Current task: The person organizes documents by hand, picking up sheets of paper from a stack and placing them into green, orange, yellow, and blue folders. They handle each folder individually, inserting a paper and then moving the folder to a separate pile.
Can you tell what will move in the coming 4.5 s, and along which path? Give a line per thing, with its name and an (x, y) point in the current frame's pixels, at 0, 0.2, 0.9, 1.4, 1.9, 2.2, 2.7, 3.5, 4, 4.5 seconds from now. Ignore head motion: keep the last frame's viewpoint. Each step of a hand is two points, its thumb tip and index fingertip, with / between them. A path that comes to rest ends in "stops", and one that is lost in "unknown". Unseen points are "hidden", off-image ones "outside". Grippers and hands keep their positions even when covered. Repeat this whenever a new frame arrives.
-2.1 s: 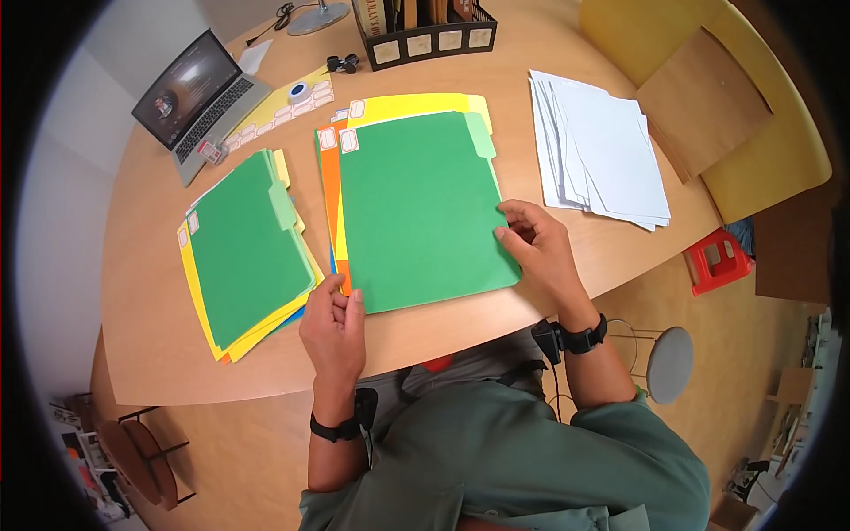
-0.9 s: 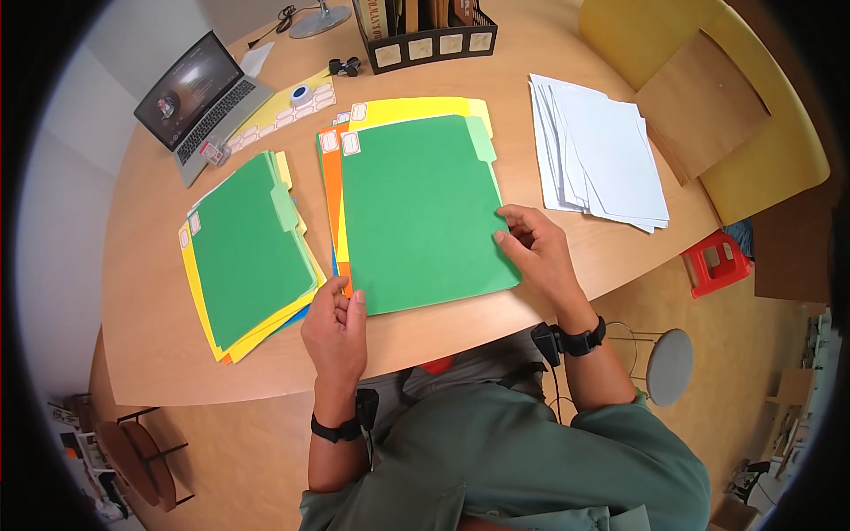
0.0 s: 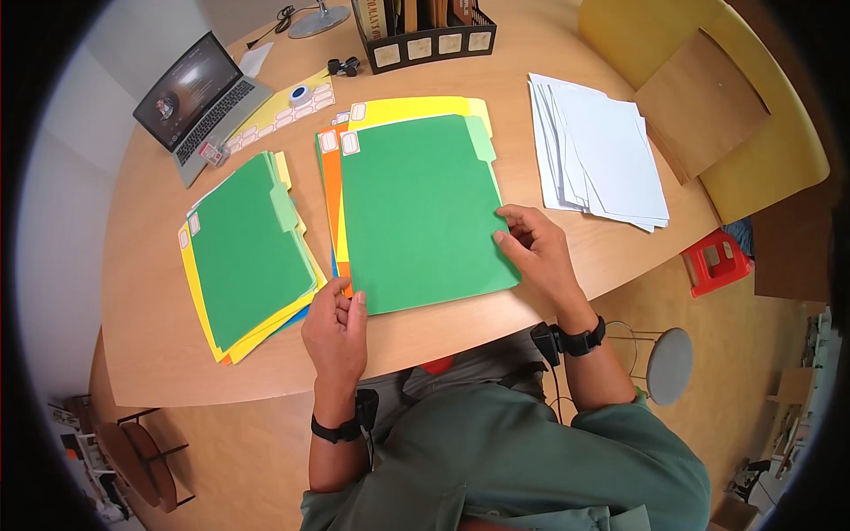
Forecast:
green folder: (424, 212) (424, 212) (424, 212) (424, 212) (424, 212) (424, 212) (423, 212) (422, 210) (390, 211) (366, 209)

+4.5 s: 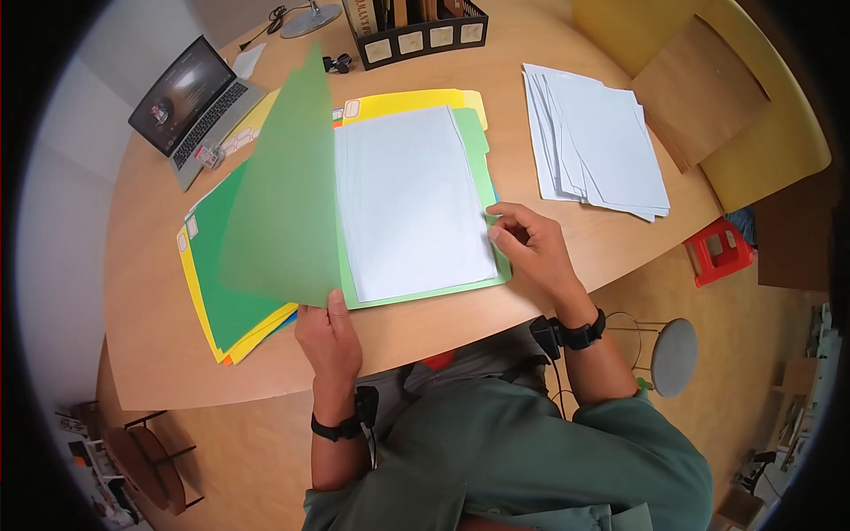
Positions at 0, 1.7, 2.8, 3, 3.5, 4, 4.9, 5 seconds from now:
green folder: (359, 206) (341, 212) stops

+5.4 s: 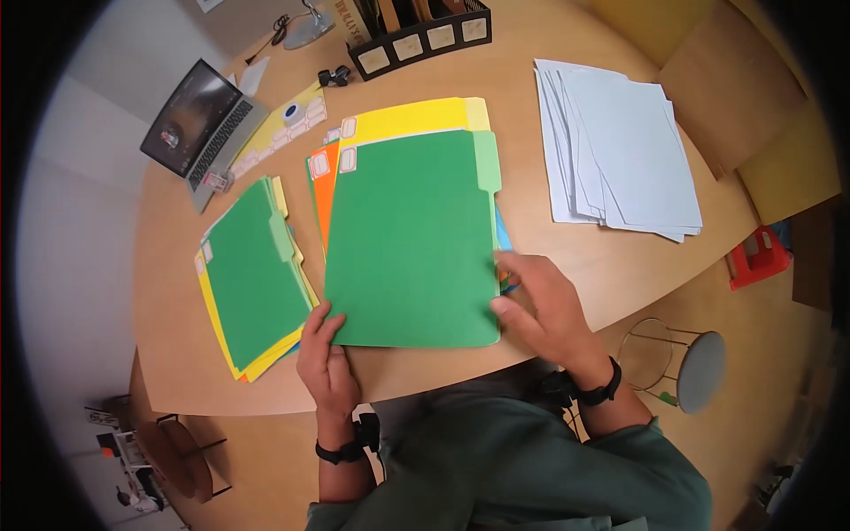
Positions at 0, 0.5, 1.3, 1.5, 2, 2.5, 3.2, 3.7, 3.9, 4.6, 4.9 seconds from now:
green folder: (413, 236) (410, 240) (249, 285) stops
yellow folder: (412, 117) (412, 117) (412, 117) (412, 117) (412, 117) (409, 192) (418, 199) (364, 222) (362, 225) (363, 234) (352, 233)
white paper sheet: (634, 153) (634, 153) (634, 153) (634, 153) (634, 153) (634, 153) (634, 153) (634, 153) (637, 147) (512, 135) (457, 198)
left hand: (332, 342)/(337, 317) (337, 328)/(339, 310) (218, 360)/(199, 354) (283, 343)/(258, 319) (379, 313)/(359, 236) (383, 311)/(360, 233) (382, 288)/(364, 237) (327, 309)/(329, 296) (326, 317)/(336, 304) (330, 318)/(345, 314) (333, 319)/(344, 313)
right hand: (496, 304)/(501, 259) (493, 312)/(496, 277) (495, 316)/(499, 280) (494, 315)/(495, 279) (607, 254)/(616, 212) (492, 301)/(491, 252) (472, 313)/(468, 267) (626, 226)/(639, 189) (627, 223)/(636, 192) (536, 246)/(529, 225) (430, 277)/(424, 263)

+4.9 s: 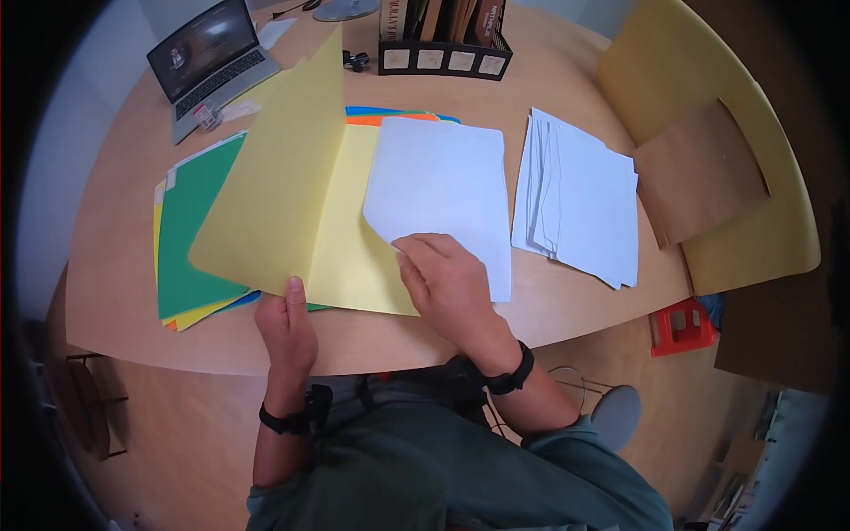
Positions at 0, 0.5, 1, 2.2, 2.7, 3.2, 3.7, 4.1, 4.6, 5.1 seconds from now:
yellow folder: (325, 206) (317, 207) (317, 210) (405, 219) stops
white paper sheet: (440, 199) (400, 207) (400, 217) stops
left hand: (291, 279)/(300, 278) (293, 281)/(302, 279) (294, 279)/(302, 280) (317, 285)/(313, 265) (321, 285)/(320, 272) stops
right hand: (403, 258)/(400, 244) (345, 279)/(344, 267) (439, 277)/(448, 250) (481, 283)/(479, 259) (475, 287)/(477, 262) (473, 289)/(474, 266) (470, 289)/(471, 269) stops

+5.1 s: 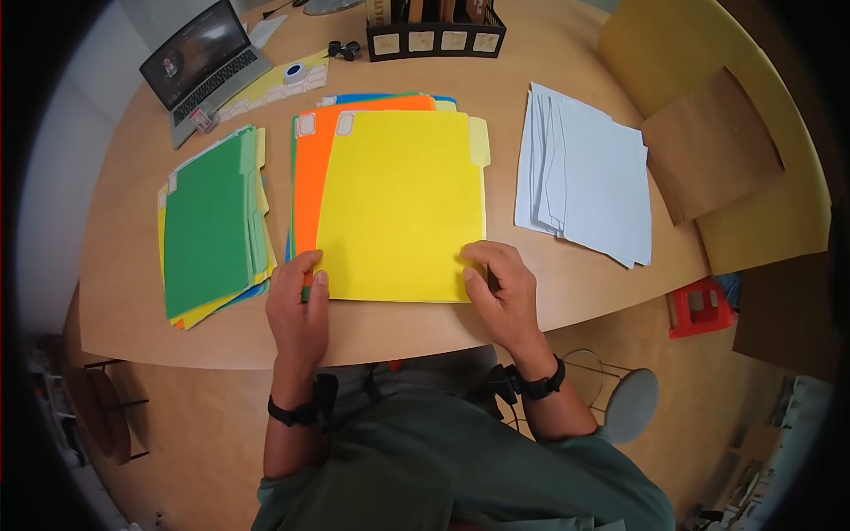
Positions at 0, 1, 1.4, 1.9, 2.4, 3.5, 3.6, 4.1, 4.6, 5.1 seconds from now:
yellow folder: (402, 204) (400, 209) (393, 209) (321, 204) (384, 204) (281, 196) (216, 181) (195, 239) stops
orange folder: (308, 179) (308, 179) (308, 179) (308, 179) (308, 179) (308, 179) (308, 179) (308, 179) (385, 185) (325, 176)
left hand: (319, 275)/(318, 267) (353, 297)/(328, 257) (357, 299)/(330, 257) (288, 273)/(296, 272) (308, 294)/(314, 272) (214, 273)/(212, 257) (172, 260)/(171, 244) (232, 276)/(217, 238) (332, 270)/(315, 225) (277, 247)/(278, 255)
right hand: (470, 272)/(468, 254) (483, 264)/(485, 234) (477, 258)/(483, 233) (466, 266)/(476, 238) (487, 254)/(506, 224) (473, 267)/(473, 249) (470, 267)/(472, 250) (473, 272)/(488, 234) (460, 279)/(476, 237) (462, 281)/(471, 248)

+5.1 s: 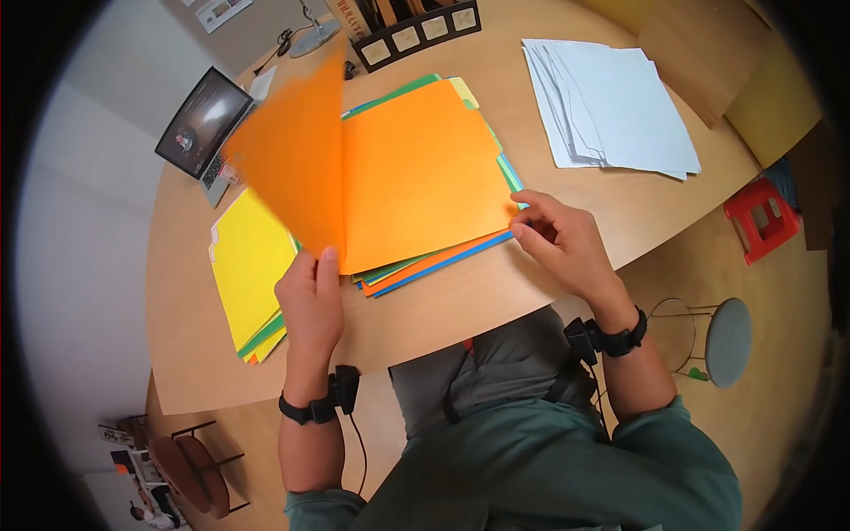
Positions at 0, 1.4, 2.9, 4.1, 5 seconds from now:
orange folder: (359, 179) (353, 214) (333, 220) (338, 223) (341, 219)
white paper sheet: (628, 110) (623, 91) (418, 193) (426, 208) (426, 208)
left hand: (326, 250)/(331, 260) (334, 301)/(342, 301) (336, 303)/(345, 309) (337, 302)/(345, 305) (349, 305)/(349, 296)
right hand: (518, 232)/(517, 197) (631, 138)/(632, 131) (379, 298)/(368, 278) (524, 223)/(525, 201) (522, 225)/(526, 210)

